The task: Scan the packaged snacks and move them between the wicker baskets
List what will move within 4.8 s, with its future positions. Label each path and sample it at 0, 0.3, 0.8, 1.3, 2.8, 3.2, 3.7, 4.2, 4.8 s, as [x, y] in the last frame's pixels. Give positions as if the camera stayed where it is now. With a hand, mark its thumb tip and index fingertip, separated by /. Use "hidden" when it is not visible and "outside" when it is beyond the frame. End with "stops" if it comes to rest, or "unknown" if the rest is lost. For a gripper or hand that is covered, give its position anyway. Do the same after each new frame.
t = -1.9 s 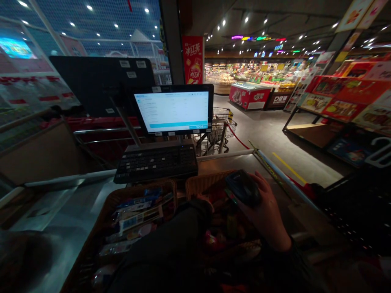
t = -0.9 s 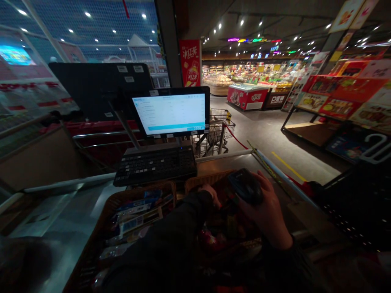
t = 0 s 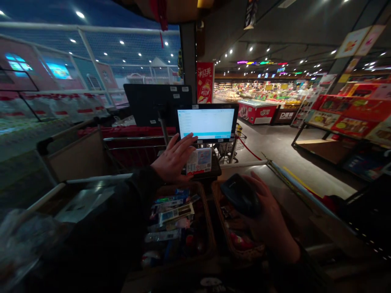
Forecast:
black handheld barcode scanner: [241, 195] [221, 201] [212, 211] [209, 212] [264, 198] [285, 198] [288, 194] [290, 193] [272, 191]
white and red snack box: [199, 161] [180, 160] [169, 162] [168, 172] hidden hidden hidden hidden hidden
left hand: [193, 175]/[198, 151] [175, 174]/[179, 147] [165, 176]/[168, 149] [166, 184]/[168, 158] [213, 224]/[216, 202] [241, 220]/[255, 213] [254, 218]/[256, 222] [247, 217]/[248, 214] [228, 170]/[230, 168]
right hand: [237, 206]/[236, 186] [219, 214]/[216, 191] [209, 222]/[205, 201] [206, 224]/[204, 201] [258, 208]/[260, 192] [278, 207]/[281, 191] [282, 203]/[284, 188] [282, 200]/[284, 186] [268, 200]/[268, 184]

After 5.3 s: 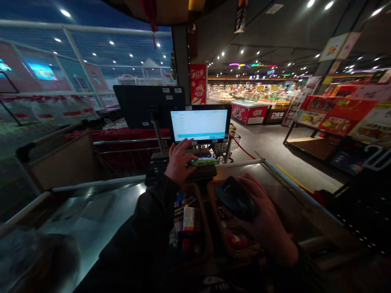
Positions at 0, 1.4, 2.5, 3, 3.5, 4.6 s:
black handheld barcode scanner: [236, 198] [203, 210] [256, 196] [265, 186] [268, 181] [233, 175]
green snack pack: [204, 162] [179, 184] hidden [188, 197] stops
left hand: [194, 165]/[197, 161] [173, 187]/[173, 184] [220, 204]/[220, 195] [235, 211]/[232, 204] [238, 203]/[236, 198] [188, 170]/[192, 173]
right hand: [234, 211]/[231, 188] [201, 222]/[198, 202] [250, 204]/[252, 191] [260, 192]/[262, 182] [264, 187]/[265, 177] [230, 185]/[228, 170]

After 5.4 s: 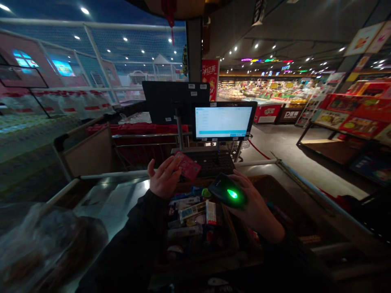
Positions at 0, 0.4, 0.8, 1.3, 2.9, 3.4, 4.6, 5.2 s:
black handheld barcode scanner: [228, 191] [218, 192] [217, 192] [268, 183] [287, 173] [295, 178] [246, 191] [235, 193]
pink snack packet: [188, 167] [182, 179] [177, 201] hidden [179, 202] stops
long white snack stick with blue end: hidden hidden hidden hidden hidden [266, 185] [210, 157] [190, 178]
left hand: [179, 170]/[181, 174] [175, 180]/[176, 183] [176, 210]/[182, 202] [218, 210]/[217, 199] unknown
right hand: [226, 203]/[222, 184] [218, 204]/[214, 187] [216, 203]/[213, 187] [263, 192]/[264, 178] [284, 180]/[283, 170] [290, 186]/[290, 175] [245, 202]/[242, 184] [234, 203]/[231, 188]

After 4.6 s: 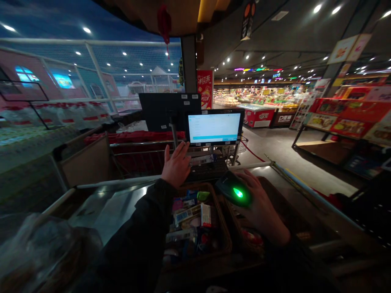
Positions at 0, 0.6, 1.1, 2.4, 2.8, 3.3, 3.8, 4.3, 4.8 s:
black handheld barcode scanner: [234, 190] [225, 192] [218, 192] [278, 177] [276, 174] [276, 174] [279, 176] [285, 181] [258, 187]
long white snack stick with blue end: [201, 160] [184, 181] [173, 199] stops
long white snack stick with blue end: hidden hidden hidden hidden hidden hidden hidden [259, 185] [226, 157]
left hand: [188, 166]/[191, 161] [175, 188]/[176, 185] [171, 201]/[171, 197] [249, 198]/[253, 196] [243, 206]/[244, 204] [247, 207]/[245, 203] [246, 207]/[244, 202] [244, 187]/[244, 186] [210, 164]/[212, 160]
right hand: [233, 200]/[230, 183] [224, 202]/[221, 188] [218, 202]/[215, 189] [275, 185]/[274, 174] [274, 181]/[273, 170] [274, 181]/[273, 170] [277, 183]/[277, 172] [280, 189]/[281, 177] [257, 197]/[254, 181]

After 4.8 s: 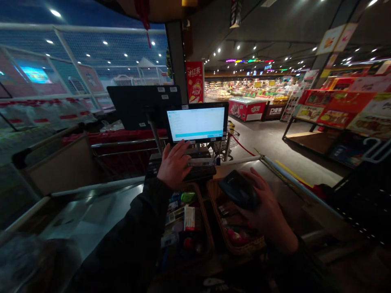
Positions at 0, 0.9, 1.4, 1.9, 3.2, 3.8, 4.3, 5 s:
black handheld barcode scanner: [239, 190] [213, 206] [206, 207] [211, 204] [271, 184] [275, 181] [253, 182] [228, 191]
long white snack stick with blue end: [199, 161] [174, 166] [164, 174] [162, 204] [171, 220] stops
yellow lollipop: hidden hidden hidden hidden hidden [244, 194] [217, 151] [195, 151]
left hand: [189, 166]/[191, 162] [161, 171]/[162, 167] [155, 181]/[156, 177] [160, 209]/[160, 206] unknown
right hand: [237, 201]/[235, 183] [212, 219]/[208, 199] [205, 219]/[202, 199] [209, 216]/[208, 195] [265, 193]/[266, 180] [268, 189]/[270, 178] [251, 192]/[250, 174] [225, 202]/[222, 183]

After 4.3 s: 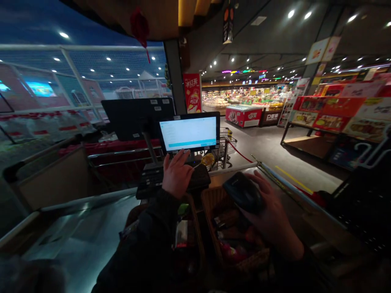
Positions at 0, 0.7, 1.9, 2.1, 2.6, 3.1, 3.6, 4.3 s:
black handheld barcode scanner: [243, 193] [216, 204] [193, 205] [194, 203] [243, 192] [263, 191] [255, 182] [256, 183]
yellow lollipop: [208, 160] [186, 161] [158, 205] [158, 221] stops
left hand: [192, 168]/[193, 173] [166, 173]/[168, 178] [139, 215]/[141, 220] [140, 228]/[143, 230] [178, 226]/[180, 214] [227, 229]/[226, 218] [228, 221]/[229, 220] [232, 221]/[232, 222]
right hand: [242, 203]/[239, 184] [213, 216]/[209, 196] [191, 217]/[190, 200] [191, 215]/[191, 200] [236, 201]/[240, 188] [258, 199]/[260, 187] [251, 190]/[252, 178] [252, 192]/[252, 179]

